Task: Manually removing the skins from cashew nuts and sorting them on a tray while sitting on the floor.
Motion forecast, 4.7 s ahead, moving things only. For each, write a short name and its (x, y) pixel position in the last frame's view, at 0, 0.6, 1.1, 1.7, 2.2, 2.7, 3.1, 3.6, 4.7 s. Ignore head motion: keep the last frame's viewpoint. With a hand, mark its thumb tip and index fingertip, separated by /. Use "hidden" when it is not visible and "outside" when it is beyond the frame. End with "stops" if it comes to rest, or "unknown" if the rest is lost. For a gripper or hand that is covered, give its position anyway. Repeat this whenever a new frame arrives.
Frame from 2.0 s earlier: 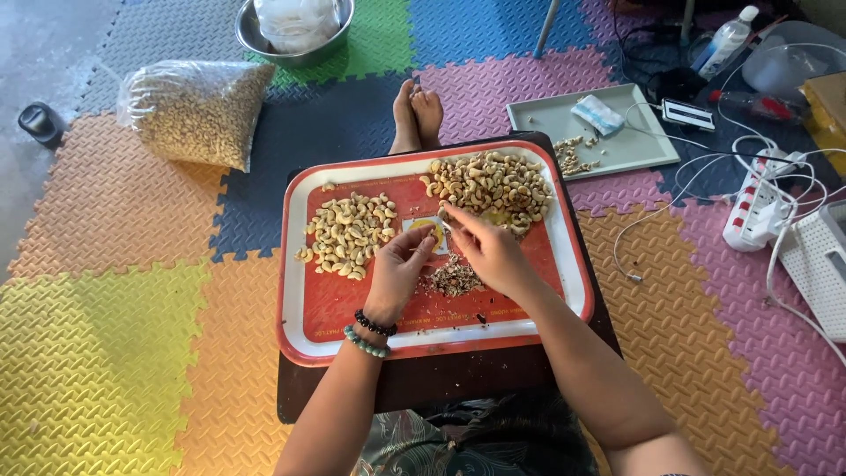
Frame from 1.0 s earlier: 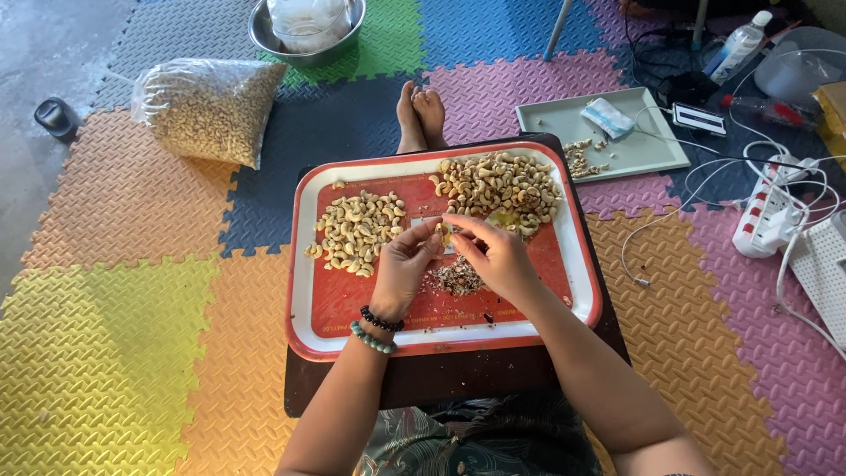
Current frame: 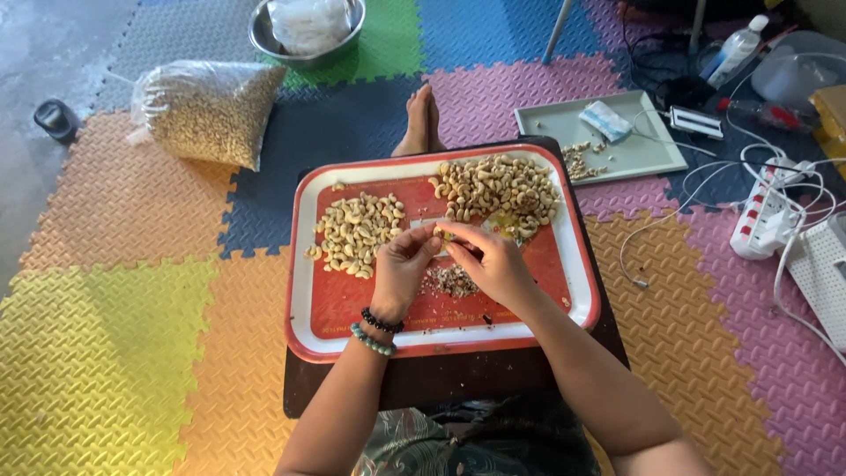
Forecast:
right hand: (449, 240)/(438, 216) (452, 242)/(441, 222) (448, 240)/(440, 220) (450, 240)/(439, 219) (453, 236)/(439, 225) (453, 233)/(439, 217) (447, 236)/(436, 215) (457, 232)/(443, 215) (459, 226)/(446, 210)

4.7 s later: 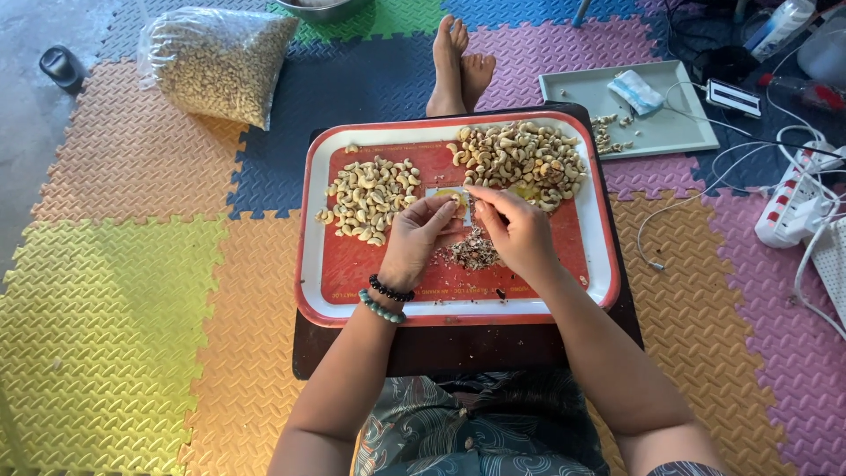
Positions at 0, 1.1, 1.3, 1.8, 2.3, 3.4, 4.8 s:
left hand: (451, 202)/(454, 200) (453, 208)/(451, 196) (453, 208)/(450, 196) (457, 211)/(452, 200) (451, 205)/(453, 197) (451, 204)/(450, 200) (465, 216)/(468, 205)
right hand: (479, 202)/(466, 185) (472, 212)/(464, 195) (469, 210)/(461, 198) (472, 209)/(464, 202) (481, 208)/(471, 198) (471, 210)/(461, 193) (470, 218)/(473, 167)

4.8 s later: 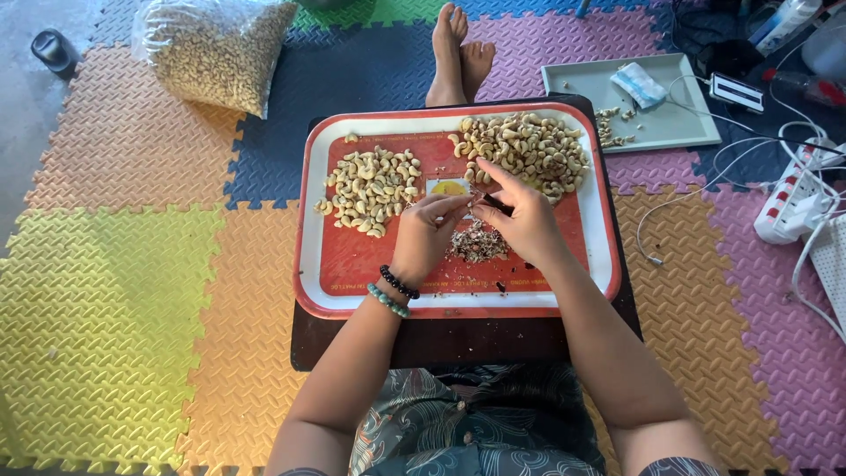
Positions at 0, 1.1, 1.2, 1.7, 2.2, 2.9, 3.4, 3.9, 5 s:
small dark peeling knife: (498, 204) (493, 212) (493, 213) (493, 213) (503, 208) (545, 193) (571, 183) (510, 211) (491, 221)
cashew nut: hidden hidden hidden hidden hidden hidden hidden (475, 208) (457, 205)
left hand: (467, 209)/(471, 198) (452, 198)/(452, 188) (452, 197)/(452, 189) (455, 201)/(454, 193) (456, 202)/(458, 194) (455, 207)/(455, 201) (428, 196)/(426, 184) (467, 217)/(470, 200) (453, 208)/(455, 188)
right hand: (473, 211)/(477, 160) (472, 203)/(460, 181) (473, 205)/(459, 183) (468, 203)/(458, 184) (477, 203)/(468, 186) (486, 202)/(475, 203) (549, 186)/(560, 146) (474, 220)/(484, 174) (472, 214)/(461, 194)

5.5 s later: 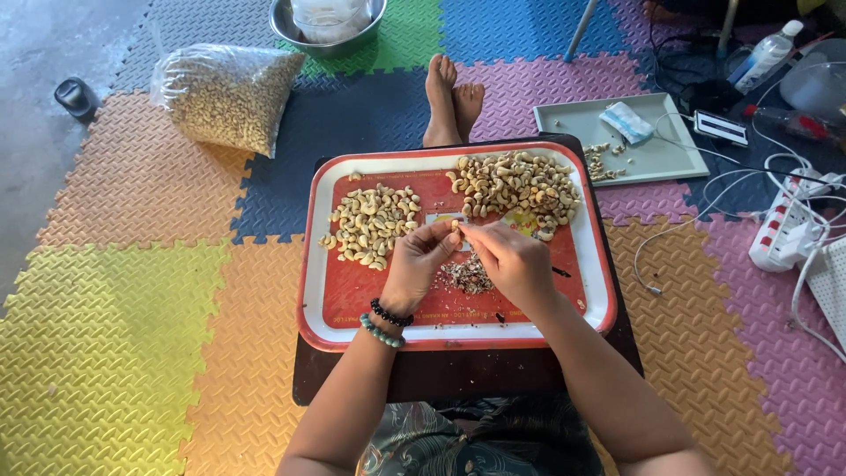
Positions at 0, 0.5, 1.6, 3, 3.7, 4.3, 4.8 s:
small dark peeling knife: (490, 243) (487, 241) (491, 244) (491, 243) (505, 226) (487, 247) (487, 248)
right hand: (473, 236)/(460, 227) (470, 236)/(461, 217) (470, 233)/(461, 219) (472, 237)/(459, 210) (483, 220)/(479, 187) (468, 241)/(456, 227) (470, 241)/(456, 228)

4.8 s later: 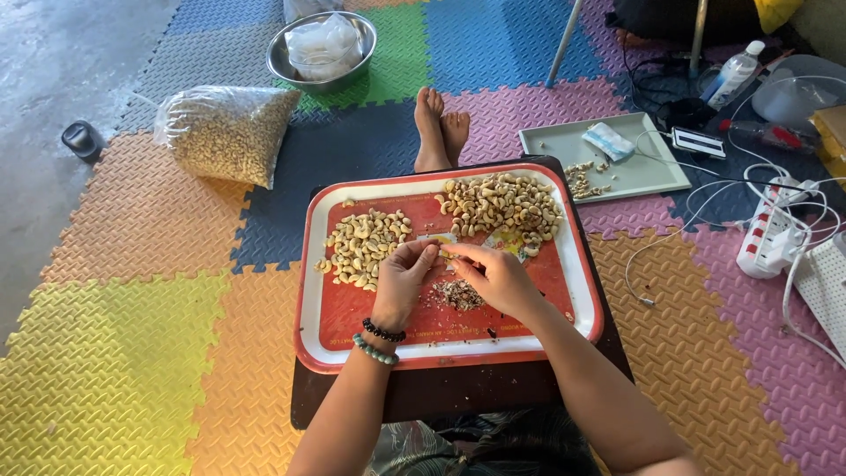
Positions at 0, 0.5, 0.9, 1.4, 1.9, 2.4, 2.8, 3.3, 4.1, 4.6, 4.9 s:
left hand: (432, 247)/(435, 243) (428, 248)/(428, 237) (430, 253)/(427, 237) (438, 255)/(434, 238) (441, 253)/(440, 238) (441, 250)/(436, 232) (443, 252)/(438, 234) (444, 251)/(441, 235) (446, 250)/(443, 233) (450, 253)/(445, 235) (436, 242)/(441, 235)
right hand: (457, 259)/(444, 247) (460, 253)/(448, 243) (460, 255)/(449, 244) (458, 252)/(448, 242) (457, 252)/(445, 243) (455, 252)/(443, 235) (452, 251)/(442, 240) (455, 250)/(443, 236) (464, 244)/(453, 228) (457, 249)/(441, 234) (464, 246)/(450, 234)

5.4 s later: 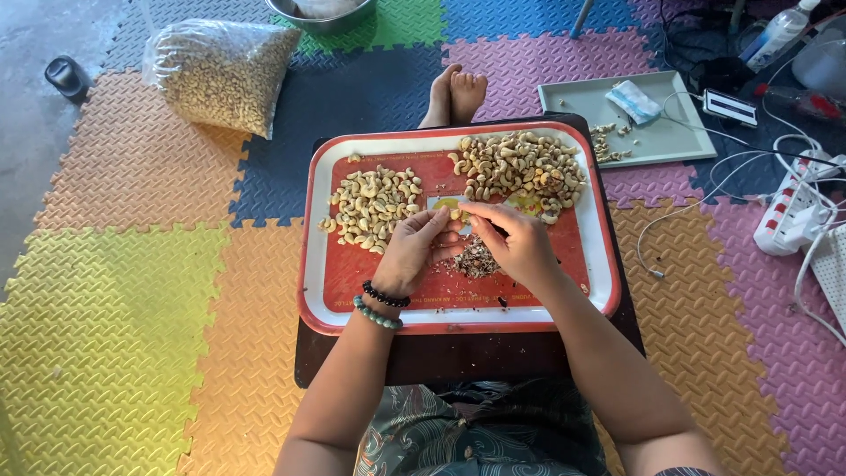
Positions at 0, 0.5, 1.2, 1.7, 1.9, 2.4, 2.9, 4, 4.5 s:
small dark peeling knife: (494, 226) (487, 236) (529, 216) (553, 204) (514, 208) (502, 223) (491, 232) stops
cashew nut: (456, 214) (450, 219) (426, 203) hidden hidden hidden hidden hidden hidden
cashew nut: hidden hidden hidden (537, 215) (479, 217) (456, 207) stops
left hand: (443, 206)/(453, 218) (441, 204)/(441, 221) (422, 199)/(426, 214) (434, 202)/(440, 205) (469, 222)/(472, 203) (451, 215)/(454, 202) (451, 217)/(453, 204) (456, 218)/(455, 206) (456, 222)/(455, 206)
right hand: (476, 216)/(462, 202) (463, 225)/(451, 211) (520, 187)/(511, 171) (545, 224)/(538, 193) (478, 224)/(490, 180) (480, 210)/(471, 195) (473, 221)/(462, 204) stops

